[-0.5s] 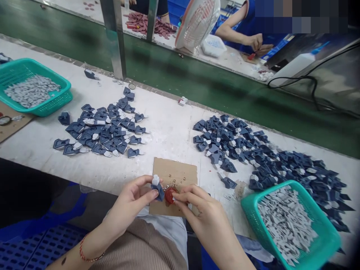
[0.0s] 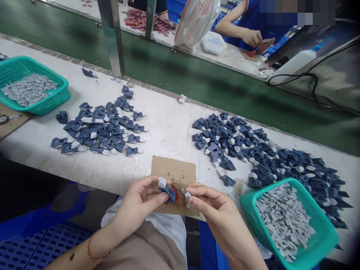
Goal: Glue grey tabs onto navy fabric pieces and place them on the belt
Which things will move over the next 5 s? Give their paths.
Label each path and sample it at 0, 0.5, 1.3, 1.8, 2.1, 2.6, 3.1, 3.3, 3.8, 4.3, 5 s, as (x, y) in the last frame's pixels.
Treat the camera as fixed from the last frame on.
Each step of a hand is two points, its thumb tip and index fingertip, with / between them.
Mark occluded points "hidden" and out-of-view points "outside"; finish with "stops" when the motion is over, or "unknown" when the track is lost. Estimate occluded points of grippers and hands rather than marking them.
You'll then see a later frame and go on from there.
navy piece with white tip: (167, 190) (181, 200) (194, 191) (181, 105) (172, 78) (177, 76) (183, 73) stops
navy piece with white tip: hidden hidden hidden hidden hidden hidden (207, 123) (201, 125) (192, 130) (201, 133) (159, 177)
small grey tab: hidden hidden hidden hidden hidden hidden (267, 215) (269, 216) (271, 217) (261, 206) (175, 196)
left hand: (170, 194)/(170, 183) (184, 202)/(185, 191) (191, 197)/(187, 174) (176, 111)/(173, 104) (172, 79)/(168, 76) (196, 86)/(194, 83) (203, 129)/(203, 130) (198, 129)/(198, 132) (190, 135)/(194, 129) (203, 136)/(200, 131) (163, 180)/(159, 173)
right hand: (187, 194)/(186, 190) (187, 203)/(187, 199) (198, 203)/(194, 199) (288, 216)/(274, 208) (263, 200)/(255, 201) unknown

